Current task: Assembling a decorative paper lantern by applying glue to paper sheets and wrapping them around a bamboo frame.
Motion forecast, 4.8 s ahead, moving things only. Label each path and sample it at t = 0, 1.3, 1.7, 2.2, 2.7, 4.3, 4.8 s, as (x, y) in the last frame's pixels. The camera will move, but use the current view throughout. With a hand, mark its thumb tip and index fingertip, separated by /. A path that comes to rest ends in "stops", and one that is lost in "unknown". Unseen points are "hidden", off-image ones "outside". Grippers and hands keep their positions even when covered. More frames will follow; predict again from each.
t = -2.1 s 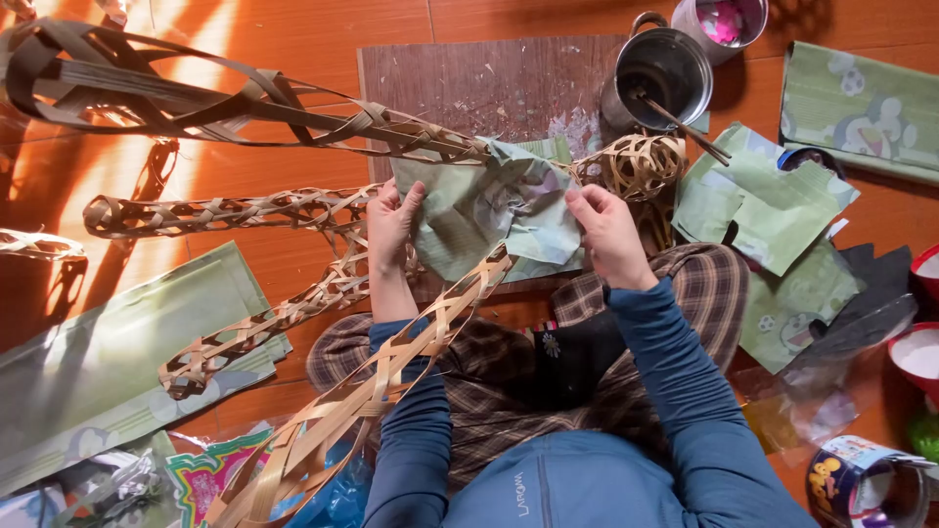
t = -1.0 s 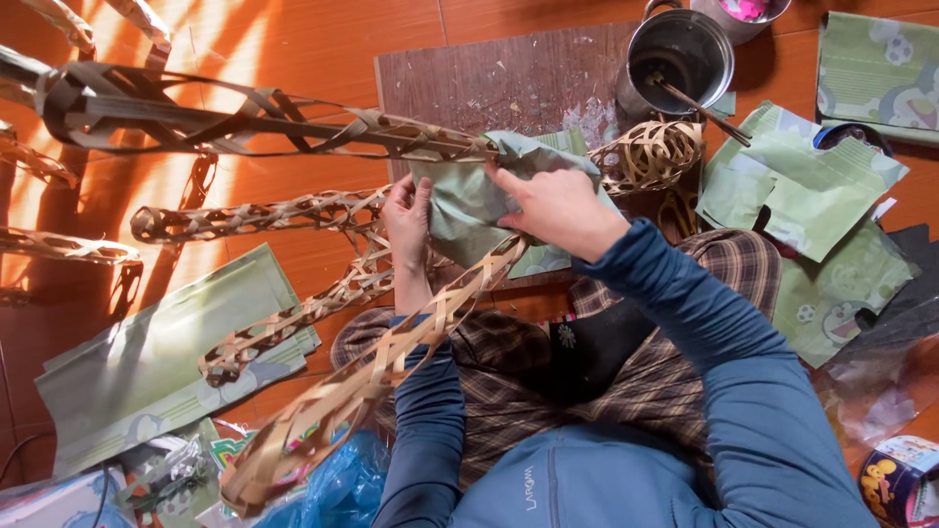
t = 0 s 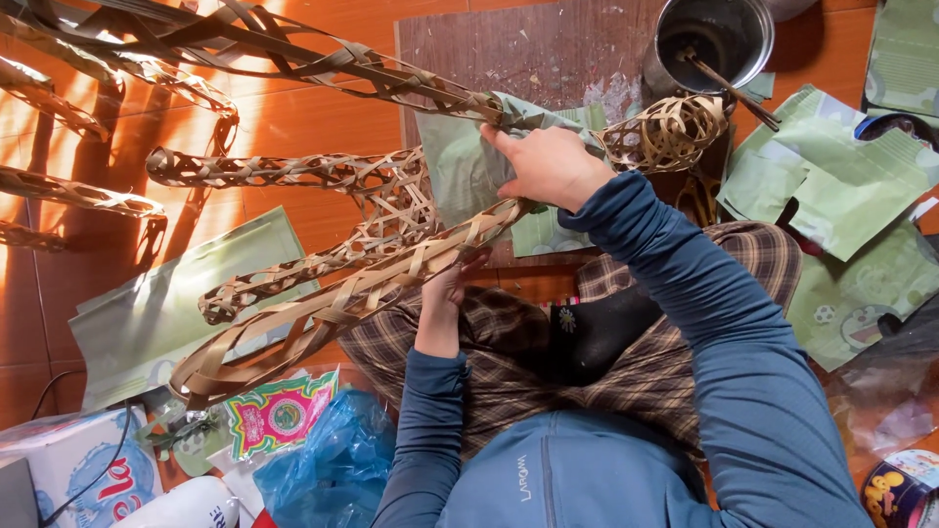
woven bamboo animal frame: (423, 198) (418, 191) (412, 194) (443, 194) (433, 187) (404, 195) (407, 205)
green patterned paper sheet: (481, 164) (500, 176) (491, 168) (495, 148) (491, 152) (501, 189) (508, 208)
left hand: (473, 241)/(467, 235) (478, 135)/(472, 155) (463, 119)/(481, 131) (526, 211)/(510, 166) (556, 223)/(518, 190) (506, 162)/(490, 148) (503, 189)/(504, 145)
right hand: (500, 194)/(488, 130) (503, 192)/(502, 133) (502, 164)/(510, 127) (534, 106)/(534, 77) (526, 96)/(526, 74) (528, 177)/(538, 110) (534, 152)/(527, 161)

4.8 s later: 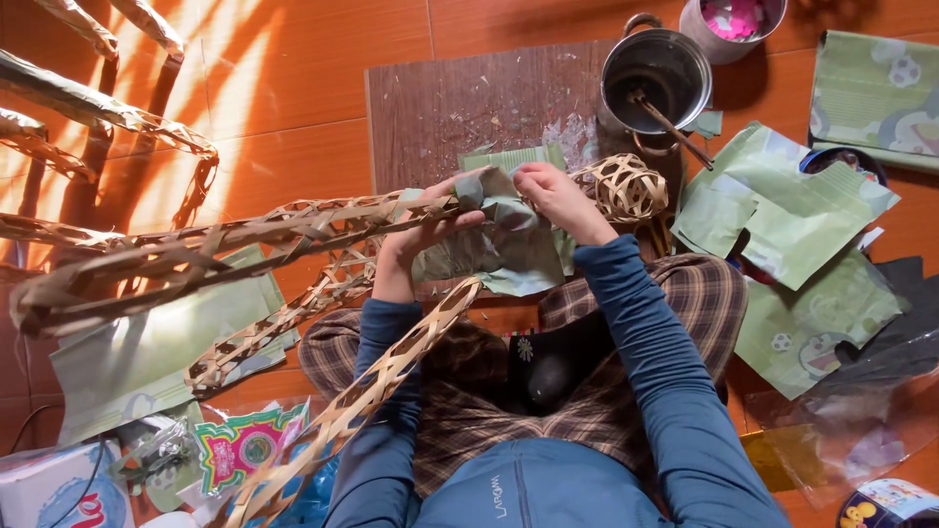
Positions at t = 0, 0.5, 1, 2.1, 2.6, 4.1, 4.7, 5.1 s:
woven bamboo animal frame: (393, 235) (404, 221) (401, 230) (419, 249) (397, 364) (248, 232) (279, 244) (242, 137)
green patterned paper sheet: (491, 235) (499, 225) (492, 235) (498, 230) (484, 251) hidden (325, 164) (205, 126)
left hand: (483, 218)/(484, 176) (490, 224)/(489, 191) (486, 216)/(479, 195) (466, 161)/(476, 139) (423, 135)/(455, 80) (276, 184)/(309, 164) (306, 194)/(324, 175) (347, 208)/(349, 207)
right hand: (515, 181)/(510, 188) (520, 166)/(528, 164) (517, 192)/(516, 165) (517, 178)/(513, 141) (469, 192)/(495, 106) (506, 333)/(432, 262) (552, 335)/(525, 324) (413, 217)/(433, 195)

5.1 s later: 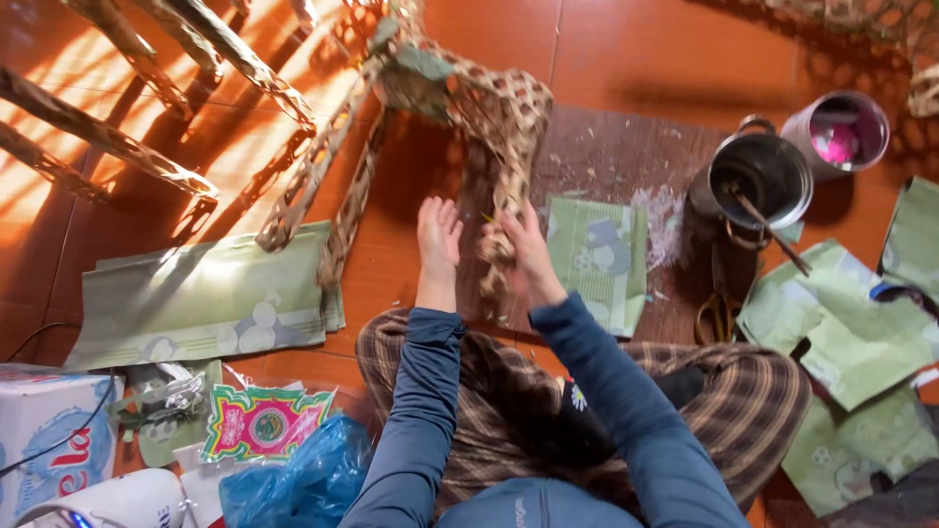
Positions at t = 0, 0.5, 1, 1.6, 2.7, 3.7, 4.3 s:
woven bamboo animal frame: (467, 97) (493, 99) (493, 99) (493, 99) (493, 99) (481, 104) (475, 108)
gold-handled scissors: (717, 305) (717, 305) (717, 305) (717, 305) (687, 269) (501, 283) (616, 257)
left hand: (433, 196)/(428, 197) (383, 246)/(411, 211) (427, 517)/outside (528, 288)/(560, 277) (464, 184)/(437, 180) (480, 202)/(464, 195) (480, 204)/(463, 206)
right hand: (512, 217)/(527, 205) (607, 307)/(599, 297) (609, 286)/(600, 273) (666, 286)/(670, 280) (672, 288)/(700, 268) (466, 284)/(469, 266) (598, 258)/(608, 257)

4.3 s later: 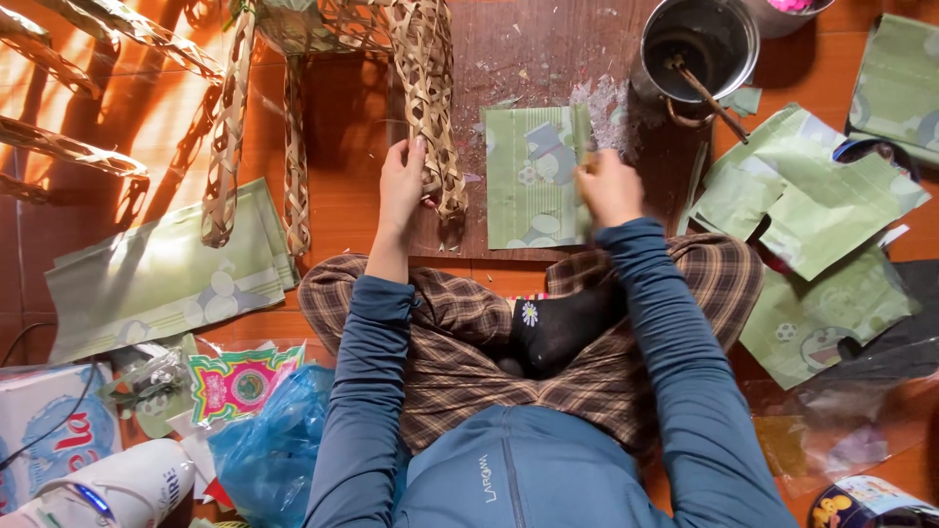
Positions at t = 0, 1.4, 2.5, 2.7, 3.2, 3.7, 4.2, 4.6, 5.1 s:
green patterned paper sheet: (534, 176) (534, 176) (535, 156) (536, 163) (552, 162) (540, 139) (516, 139) stops
gold-handled scissors: (590, 169) (660, 179) stops
wooden glue brush: (710, 100) (710, 100) (710, 100) (710, 100) (691, 96) (687, 80) (581, 146) (489, 138) (552, 226)
left hand: (429, 138)/(417, 142) (431, 156)/(439, 153) (511, 230)/(492, 214) (498, 227)/(491, 213) (507, 222)/(509, 213) (497, 202)/(488, 189) (494, 209)/(488, 194) (499, 208)/(493, 201) (495, 201)/(494, 204)
right hand: (581, 171)/(592, 167) (464, 177)/(473, 182) (544, 188)/(546, 152) (674, 114)/(678, 109) (675, 147)/(669, 137) (666, 137)/(655, 122) (613, 205)/(601, 169) (536, 194)/(516, 162) (596, 280)/(585, 253)

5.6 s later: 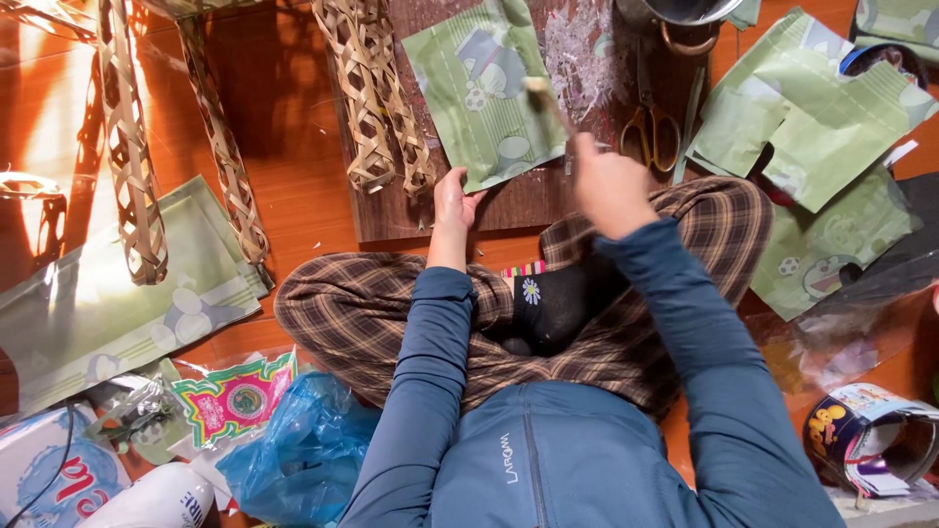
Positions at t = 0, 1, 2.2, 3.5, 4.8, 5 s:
woven bamboo animal frame: (330, 29) (330, 29) (330, 29) outside (377, 7) (377, 7)
green patterned paper sheet: outside outside outside outside (347, 32) (347, 32)
green patterned paper sheet: (486, 91) (483, 94) (478, 86) (705, 220) (531, 111) (527, 103)
wooden glue brush: (559, 117) (542, 38) (694, 0) (799, 18) stops
left hand: (465, 164)/(462, 164) (464, 168)/(459, 169) (462, 166)/(470, 168) (470, 126)/(480, 110) (466, 90)/(471, 97) (461, 90)/(467, 97)
right hand: (589, 172)/(583, 145) (569, 86)/(551, 78) (713, 52)/(714, 46) (715, 281)/(685, 270) outside outside

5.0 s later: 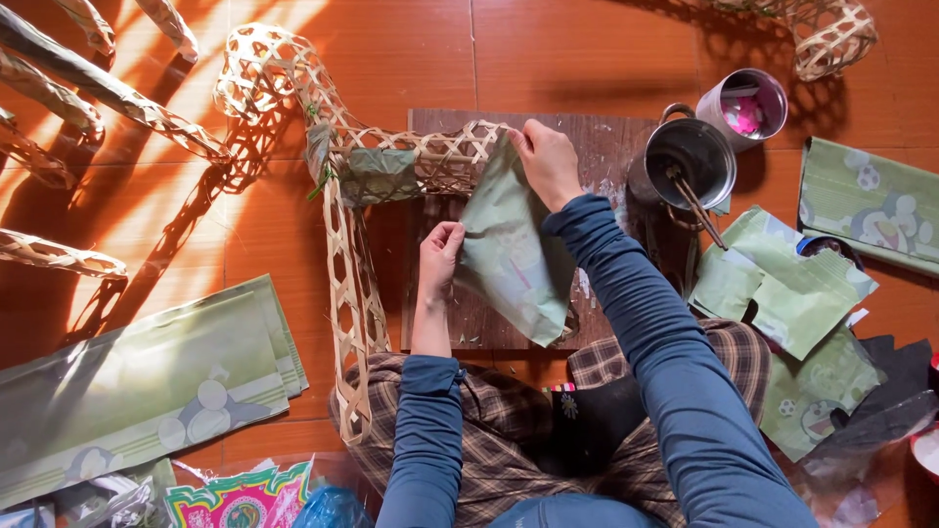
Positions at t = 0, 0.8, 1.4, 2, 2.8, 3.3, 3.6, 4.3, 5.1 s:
woven bamboo animal frame: (425, 161) (425, 161) (417, 175) (433, 181) (449, 172) stops
green patterned paper sheet: (514, 242) (522, 247) (498, 256) (516, 257) (534, 241) (535, 242) (536, 253) (541, 258) (525, 244)
left hand: (462, 228)/(466, 233) (465, 233)/(469, 239) (465, 244)/(441, 224) (539, 246)/(495, 222) (551, 237)/(514, 221) (537, 237)/(536, 235) (533, 236)/(532, 234) (535, 238)/(533, 236) (521, 248)/(524, 242)
right hand: (509, 131)/(528, 151) (486, 214)/(513, 173) (489, 206)/(526, 186) (544, 217)/(519, 233) (523, 340)/(526, 336) (554, 383)/(547, 363) (573, 272)/(562, 268) (588, 238)/(583, 254) (506, 254)/(522, 252)

